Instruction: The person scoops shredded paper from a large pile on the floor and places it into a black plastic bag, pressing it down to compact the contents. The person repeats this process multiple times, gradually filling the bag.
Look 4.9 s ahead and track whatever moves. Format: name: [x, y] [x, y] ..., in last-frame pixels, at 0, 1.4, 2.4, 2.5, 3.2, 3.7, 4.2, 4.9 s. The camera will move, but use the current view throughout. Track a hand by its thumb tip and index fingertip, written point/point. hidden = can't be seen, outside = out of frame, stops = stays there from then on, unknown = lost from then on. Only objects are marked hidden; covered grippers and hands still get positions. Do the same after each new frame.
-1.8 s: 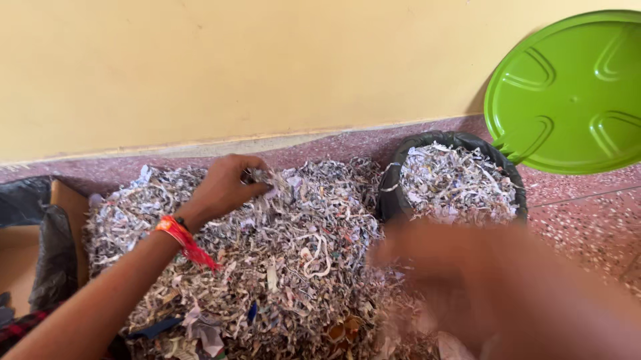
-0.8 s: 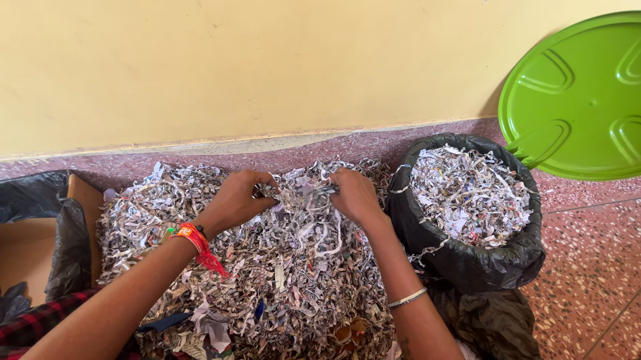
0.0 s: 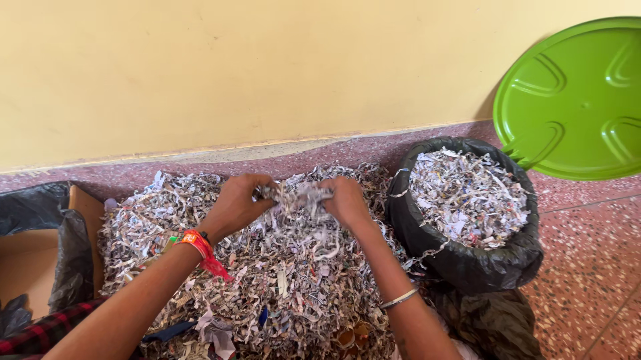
bunch of shredded paper: [299, 200] [491, 140] [455, 229] [452, 229] [448, 228] hidden hidden hidden
left hand: [275, 202]/[275, 191] [472, 154]/[477, 137] [435, 240]/[432, 236] [431, 247]/[428, 235] [447, 234]/[450, 216] [422, 288]/[415, 272] [471, 218]/[476, 196] [423, 219]/[437, 208]
right hand: [328, 202]/[316, 193] [522, 150]/[515, 131] [480, 260]/[467, 256] [475, 263]/[466, 256] [458, 249]/[456, 242] [461, 254]/[459, 242] [474, 235]/[463, 233] [434, 253]/[437, 247]

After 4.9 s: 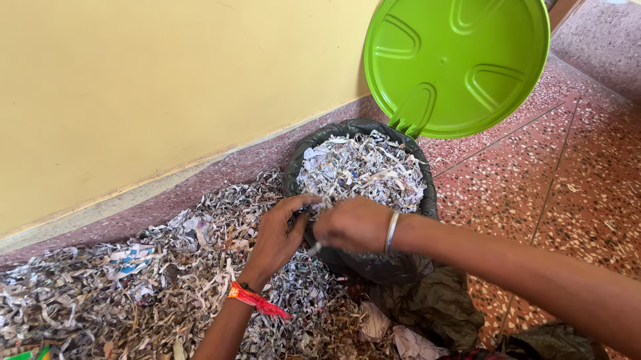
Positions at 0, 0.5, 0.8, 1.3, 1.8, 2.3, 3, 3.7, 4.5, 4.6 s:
left hand: [305, 215]/[316, 199] [342, 200]/[342, 184] [337, 211]/[335, 193] [336, 235]/[334, 196] [339, 198]/[331, 181] [356, 244]/[326, 176] [357, 229]/[336, 179] [200, 232]/[141, 171] [150, 270]/[85, 225] [159, 273]/[106, 228]
right hand: [326, 247]/[329, 239] [362, 207]/[356, 163] [371, 248]/[353, 185] [367, 246]/[355, 186] [364, 179]/[357, 151] [386, 231]/[364, 162] [381, 222]/[364, 162] [260, 227]/[225, 160] [204, 262]/[150, 223] [208, 263]/[158, 224]

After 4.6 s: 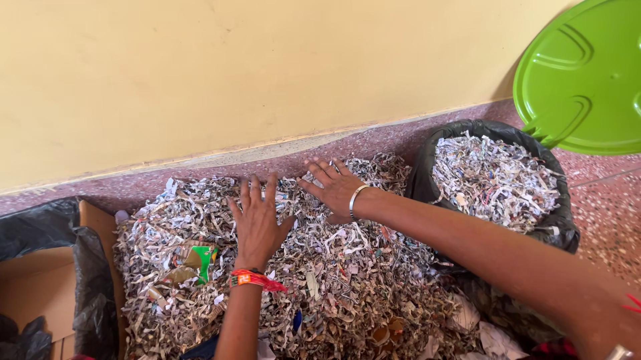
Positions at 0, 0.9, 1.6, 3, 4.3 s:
bunch of shredded paper: hidden [301, 211] [322, 214] [306, 206] [313, 157]
left hand: [294, 219]/[270, 170] [286, 216]/[287, 208] [308, 241]/[303, 217] [299, 215]/[298, 205] [301, 174]/[301, 169]
right hand: [330, 224]/[299, 179] [319, 211]/[312, 204] [336, 226]/[342, 192] [326, 209]/[310, 199] [332, 173]/[323, 152]

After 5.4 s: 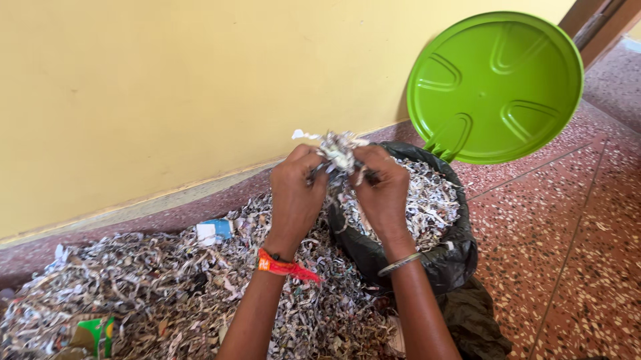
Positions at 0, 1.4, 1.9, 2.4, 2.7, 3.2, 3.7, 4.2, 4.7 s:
bunch of shredded paper: [339, 155] [388, 222] [391, 216] hidden hidden hidden hidden hidden hidden
bunch of shredded paper: hidden hidden hidden hidden hidden [254, 243] [219, 225] [269, 233] [246, 227]
left hand: [324, 170]/[326, 163] [367, 223]/[362, 218] [360, 211]/[353, 192] [281, 218]/[261, 188] [248, 247]/[229, 216] [249, 268]/[248, 256] [226, 259]/[212, 243] [243, 270]/[230, 249] [226, 241]/[223, 232]
right hand: [354, 171]/[351, 154] [411, 239]/[400, 227] [416, 200]/[417, 191] [284, 206]/[299, 159] [272, 246]/[274, 204] [267, 250]/[261, 238] [230, 226]/[219, 215] [278, 250]/[289, 222] [262, 234]/[259, 219]

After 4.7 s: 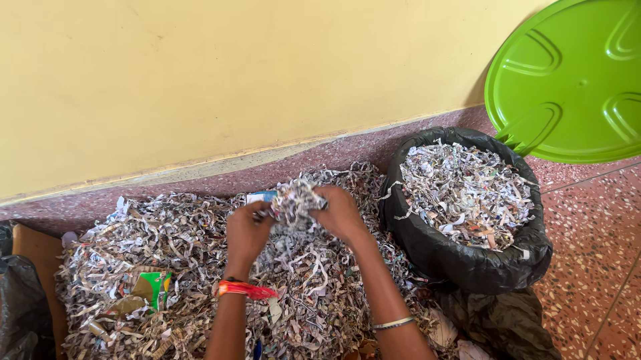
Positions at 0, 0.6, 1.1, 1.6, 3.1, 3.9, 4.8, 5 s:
bunch of shredded paper: [294, 204] [290, 177] [263, 189] [260, 207] [248, 211] [214, 179] [338, 166] [365, 160]
left hand: [273, 216]/[271, 206] [262, 195]/[264, 173] [261, 198]/[262, 190] [234, 202]/[231, 197] [234, 212]/[231, 208] [178, 191]/[178, 179] [308, 173]/[309, 161] [336, 166]/[338, 150]
right hand: [311, 214]/[309, 197] [301, 194]/[292, 177] [273, 210]/[270, 194] [297, 241]/[298, 216] [293, 236]/[288, 226] [244, 169]/[238, 151] [367, 164]/[361, 149] [392, 165]/[386, 145]

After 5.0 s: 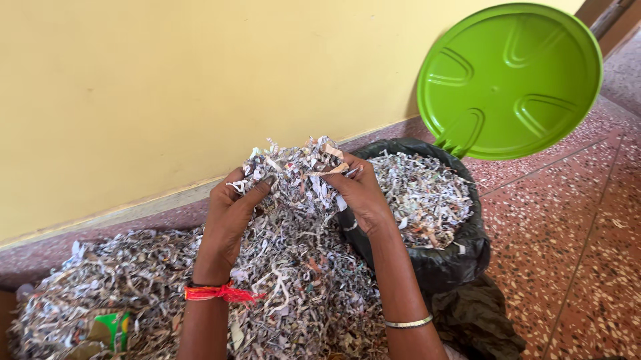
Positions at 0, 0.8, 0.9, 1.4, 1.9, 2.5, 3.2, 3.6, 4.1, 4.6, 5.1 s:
bunch of shredded paper: [296, 176] [430, 165] [428, 174] [390, 183] [379, 193] [399, 186] hidden hidden hidden hidden hidden
left hand: [268, 185]/[270, 170] [412, 193]/[410, 182] [401, 202]/[395, 189] [374, 197]/[355, 171] [369, 206]/[367, 184] [380, 220]/[389, 188] [398, 228]/[383, 186] [393, 234]/[386, 190] [394, 236]/[392, 183] [394, 241]/[391, 186] [391, 181]/[386, 157]
right hand: [323, 177]/[316, 160] [449, 148]/[452, 131] [449, 155]/[451, 139] [411, 186]/[425, 163] [385, 212]/[386, 192] [425, 214]/[412, 176] [416, 212]/[415, 177] [410, 207]/[408, 170] [404, 207]/[408, 169] [404, 220]/[408, 180] [397, 181]/[397, 152]

